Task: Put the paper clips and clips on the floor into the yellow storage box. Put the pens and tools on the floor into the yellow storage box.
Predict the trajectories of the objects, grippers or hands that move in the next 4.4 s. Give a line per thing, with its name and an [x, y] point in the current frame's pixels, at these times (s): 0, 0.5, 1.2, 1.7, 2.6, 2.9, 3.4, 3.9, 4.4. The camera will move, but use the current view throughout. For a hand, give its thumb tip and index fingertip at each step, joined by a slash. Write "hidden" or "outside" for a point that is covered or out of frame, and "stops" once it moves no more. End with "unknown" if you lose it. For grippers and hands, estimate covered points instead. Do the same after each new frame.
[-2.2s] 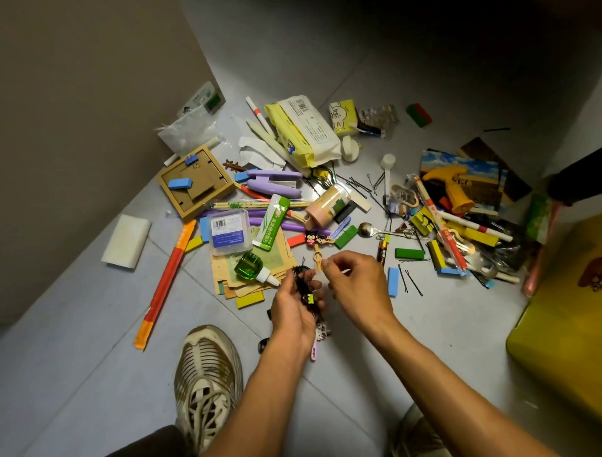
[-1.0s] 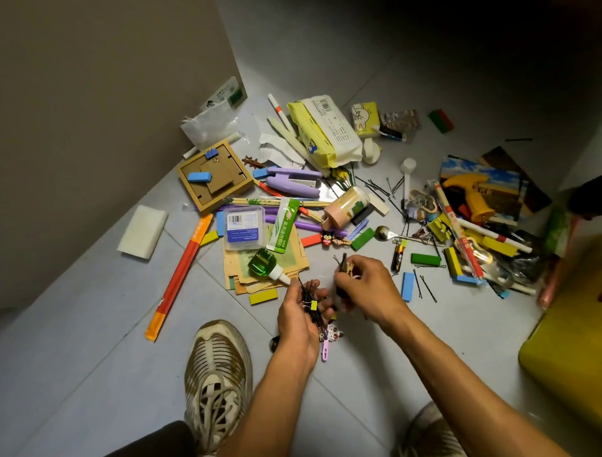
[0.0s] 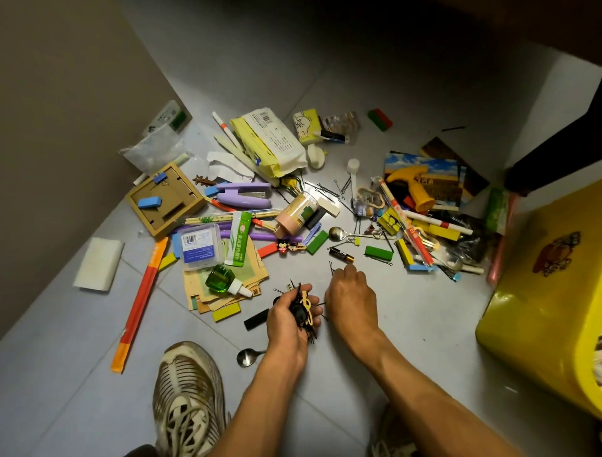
bunch of black hairpins and clips: [302, 311] [302, 313] [403, 305] hidden hidden hidden hidden hidden hidden
light blue block: hidden hidden [487, 355] outside hidden hidden hidden hidden hidden
bundle of pink stick, wrapped pencils and packets: [450, 241] [450, 241] [450, 241] [450, 241] [421, 236] [395, 234] [365, 255] [424, 206] outside
left hand: [299, 291]/[314, 289] [298, 293]/[313, 291] [406, 279]/[425, 275] outside [389, 201]/[396, 198] [383, 226]/[376, 214] [358, 238]/[361, 219] [456, 179]/[480, 180] outside
right hand: [343, 286]/[338, 277] [345, 285]/[338, 279] [475, 310]/[473, 321] outside [450, 200]/[479, 209] [386, 229]/[418, 213] [372, 240]/[377, 227] [476, 197]/[477, 177] outside

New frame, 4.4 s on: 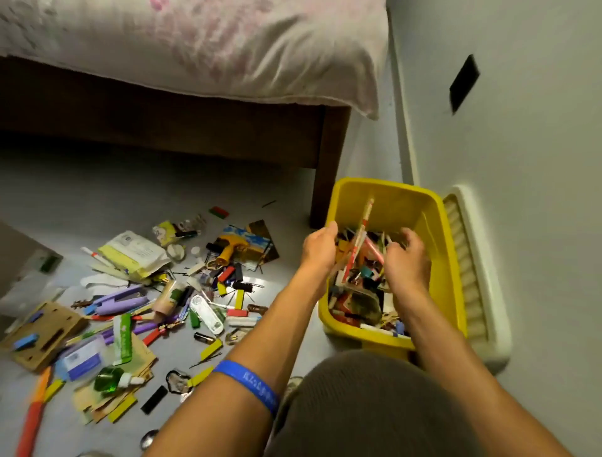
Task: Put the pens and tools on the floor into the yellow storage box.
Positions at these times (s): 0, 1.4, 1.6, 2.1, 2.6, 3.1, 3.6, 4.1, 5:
bundle of pink stick, wrapped pencils and packets: [359, 275] [387, 301] stops
white markers: hidden [245, 323] [245, 323] [239, 336] [230, 327] [200, 317] [309, 295] [339, 270] hidden
flat white oblong case: [207, 315] [207, 315] [207, 315] [207, 315] [207, 315] [200, 309] [294, 288] hidden hidden
translucent oblong cover: hidden [228, 377] [217, 359] [192, 359] [186, 356] [181, 353] [264, 316] [311, 302] [400, 275]
yellow block: hidden [201, 349] [201, 349] [201, 349] [187, 350] [174, 351] [254, 299] hidden hidden
light blue block: hidden [293, 359] [293, 359] [293, 359] [293, 359] [293, 359] [293, 359] [293, 359] [307, 388]
green block: hidden hidden hidden hidden hidden hidden [259, 380] [259, 380] [251, 361]
left hand: [335, 225]/[348, 237] [214, 372]/[211, 368] [220, 350]/[220, 353] [193, 356]/[193, 352] [209, 354]/[203, 350] [180, 346]/[186, 345] [258, 275]/[268, 281] [243, 264]/[270, 267] [256, 370]/[256, 362]
right hand: [393, 242]/[398, 228] [232, 378]/[236, 375] [222, 370]/[214, 367] [248, 341]/[247, 329] [229, 340]/[233, 337] [201, 325]/[212, 315] [287, 292]/[286, 284] [348, 272]/[341, 267] [290, 384]/[279, 369]

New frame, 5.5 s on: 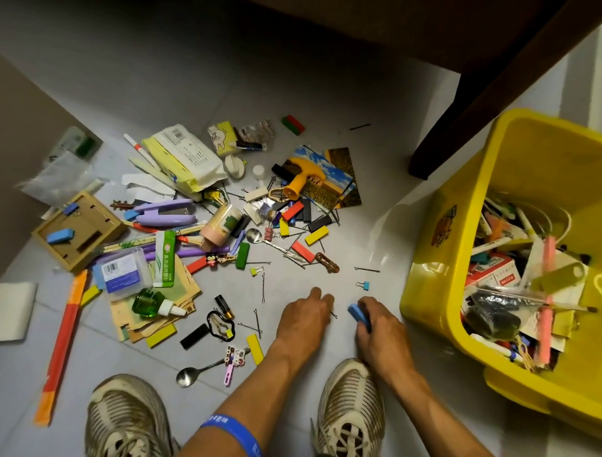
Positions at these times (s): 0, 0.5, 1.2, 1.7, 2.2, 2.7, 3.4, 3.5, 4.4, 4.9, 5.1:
small metal spoon: [266, 243] [266, 243] [266, 243] [266, 243] [266, 243] [266, 243] [266, 243] [266, 243] [268, 245] [270, 235] [217, 286]
light blue block: [358, 315] [364, 287] [331, 280] [302, 265] [281, 282] [275, 290] [264, 285] [261, 288] [270, 286] [254, 287] [245, 281]
green block: hidden hidden hidden hidden [286, 289] [274, 294] [255, 285] [251, 285] [257, 276] hidden hidden
brown hair clip: [326, 263] [326, 263] [326, 263] [326, 263] [326, 263] [313, 269] hidden hidden hidden hidden hidden
red block: [303, 252] [303, 252] [303, 252] [303, 252] [303, 252] [303, 252] [303, 252] [295, 246] [252, 270] [248, 281] [240, 274]
yellow block: [316, 236] [316, 236] [316, 236] [316, 236] [316, 236] [316, 236] [316, 236] [316, 236] [242, 278] [233, 285] [223, 280]
left hand: [322, 311]/[325, 300] [323, 314]/[323, 310] [294, 296]/[307, 289] [289, 248]/[318, 254] [273, 260]/[292, 266] [259, 267]/[280, 271] [243, 265]/[259, 266] [245, 267]/[256, 265] [235, 259]/[257, 255] [220, 262]/[245, 264] [210, 261]/[232, 259]
right hand: [359, 315]/[361, 299] [364, 290]/[367, 281] [332, 281]/[336, 271] [293, 266]/[295, 255] [358, 275]/[363, 263] [302, 265]/[299, 272] [277, 260]/[284, 250] [290, 251]/[300, 239] [282, 258]/[288, 250] [271, 265]/[274, 270] [235, 275]/[242, 290]

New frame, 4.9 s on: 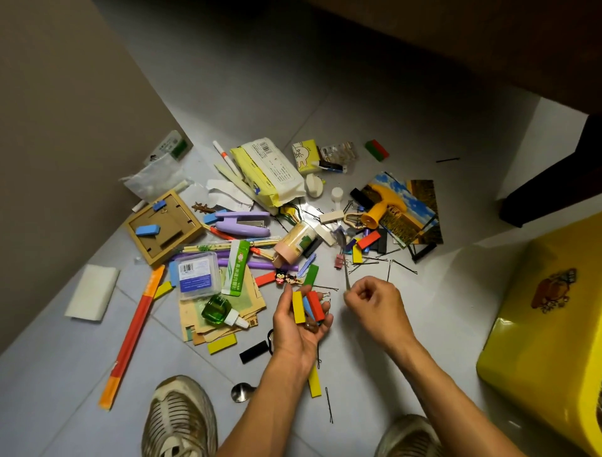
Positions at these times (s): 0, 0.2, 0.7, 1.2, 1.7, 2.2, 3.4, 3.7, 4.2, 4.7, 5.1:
stack of landscape postcards: [404, 209] [404, 209] [404, 209] [404, 209] [404, 209] [404, 209] [404, 209] [404, 209] [404, 209] [376, 201] [374, 210]
small metal spoon: [344, 262] [284, 305] [271, 314] [245, 337] [230, 345] [243, 345] hidden hidden hidden hidden hidden
black and gold battery: [286, 327] [286, 327] [286, 327] [286, 327] [291, 322] [296, 317] [501, 278] [501, 278] hidden hidden hidden
red block: [315, 305] [310, 297] [280, 309] [258, 334] [243, 344] [255, 340] hidden hidden hidden hidden hidden
yellow block: [298, 306] [291, 300] [258, 308] [232, 329] [215, 340] [228, 337] hidden hidden hidden hidden hidden
green block: [310, 275] [310, 275] [305, 280] [240, 358] [225, 367] [237, 366] hidden hidden hidden hidden hidden
yellow block: [314, 382] [314, 382] [314, 382] [308, 364] [303, 360] [297, 355] hidden hidden hidden hidden hidden
left hand: [293, 282]/[315, 287] [284, 280]/[306, 281] [240, 283]/[282, 288] [247, 319]/[255, 318] [229, 326]/[238, 325] [242, 324]/[251, 323] [432, 308]/[435, 304] [398, 266]/[401, 264] [381, 228]/[375, 208] [379, 222]/[370, 211] [367, 224]/[360, 217]
right hand: [345, 295]/[348, 301] [316, 303]/[320, 319] [295, 289]/[294, 279] [298, 368]/[304, 357] [274, 343]/[273, 325] [282, 334]/[280, 327] [546, 362]/[529, 339] [463, 278]/[491, 257] [426, 244]/[427, 241] [390, 216]/[399, 219] [384, 230]/[380, 224]

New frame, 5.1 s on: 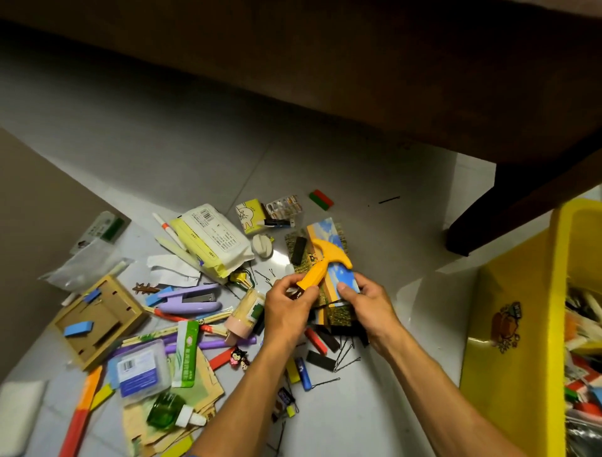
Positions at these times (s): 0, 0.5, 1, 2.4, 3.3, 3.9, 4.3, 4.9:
orange toy hammer: [325, 260] [453, 297] outside hidden hidden hidden hidden hidden
stack of landscape postcards: [325, 266] [437, 306] outside hidden hidden hidden hidden hidden
black block: [321, 361] [321, 361] [321, 361] [316, 360] [281, 376] [263, 386] [247, 398] [233, 415]
red block: [316, 341] [316, 341] [316, 341] [316, 341] [312, 339] [281, 346] [238, 411] [230, 426]
yellow block: [293, 371] [293, 371] [293, 371] [293, 371] [293, 371] [293, 371] [293, 371] [283, 361]
left hand: [317, 286]/[310, 278] [442, 344]/[422, 323] outside [298, 341]/[319, 339] [266, 347]/[287, 346] [247, 361]/[269, 356] [225, 371]/[248, 365] [209, 391]/[235, 388]
right hand: [337, 286]/[332, 280] [461, 350]/[444, 331] outside [342, 347]/[338, 338] [321, 350]/[329, 349] [291, 363]/[284, 338] [273, 375]/[275, 374] [273, 368]/[284, 364]

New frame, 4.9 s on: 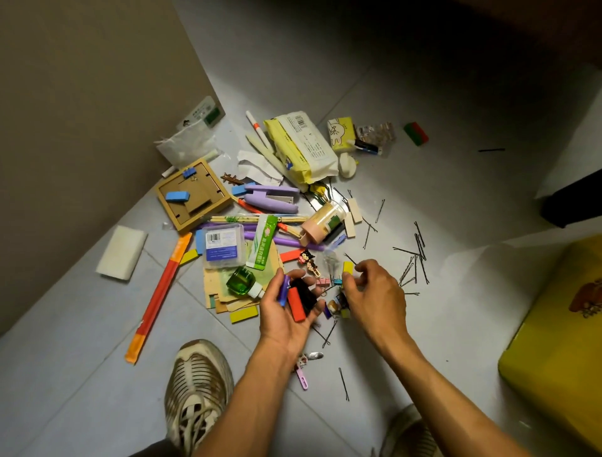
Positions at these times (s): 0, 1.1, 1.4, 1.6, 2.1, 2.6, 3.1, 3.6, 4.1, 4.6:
round metal spoon: [264, 365] [264, 365] [264, 365] [264, 365] [270, 363] [236, 334] [244, 374] [242, 380] [253, 392] [270, 340]
pink cow-pattern hair clip: [301, 370] [301, 370] [295, 364] [264, 338] [214, 364] [254, 368] [216, 375] [217, 371] [225, 372] [220, 373]
black block: [273, 325] [273, 325] [273, 325] [273, 325] [273, 325] [269, 327] [265, 329] [269, 311] [287, 358] [296, 351]
yellow block: [244, 314] [244, 314] [244, 314] [244, 314] [244, 314] [244, 314] [244, 314] [259, 320] [290, 370] hidden
black block: [305, 295] [281, 313] [234, 351] [233, 355] [229, 352] [224, 349] [219, 347] stops
red block: [296, 304] [278, 318] [236, 349] [242, 352] [240, 358] hidden hidden hidden hidden hidden
yellow block: [348, 270] [272, 302] [234, 330] [234, 341] [234, 337] [226, 342] [219, 345] [216, 344] [222, 345] [217, 340]
small purple and white packet: [336, 305] [261, 299] [220, 330] [227, 331] [225, 330] [255, 323] [212, 342] [209, 341] [214, 342] [207, 336]
left hand: [288, 270]/[309, 275] [256, 292]/[279, 284] [213, 318]/[235, 314] [217, 321]/[242, 319] [211, 328]/[231, 319] [239, 319]/[259, 311] [201, 326]/[218, 324] [199, 325]/[214, 324] [202, 328]/[216, 326] [199, 323]/[217, 318]
right hand: [343, 271]/[351, 271] [308, 317]/[312, 312] [299, 365]/[297, 353] [264, 340]/[258, 342] [293, 381]/[295, 377] [248, 350]/[254, 353] [269, 328]/[263, 320] [260, 324]/[263, 323] [266, 371]/[269, 370] [282, 359]/[290, 366]

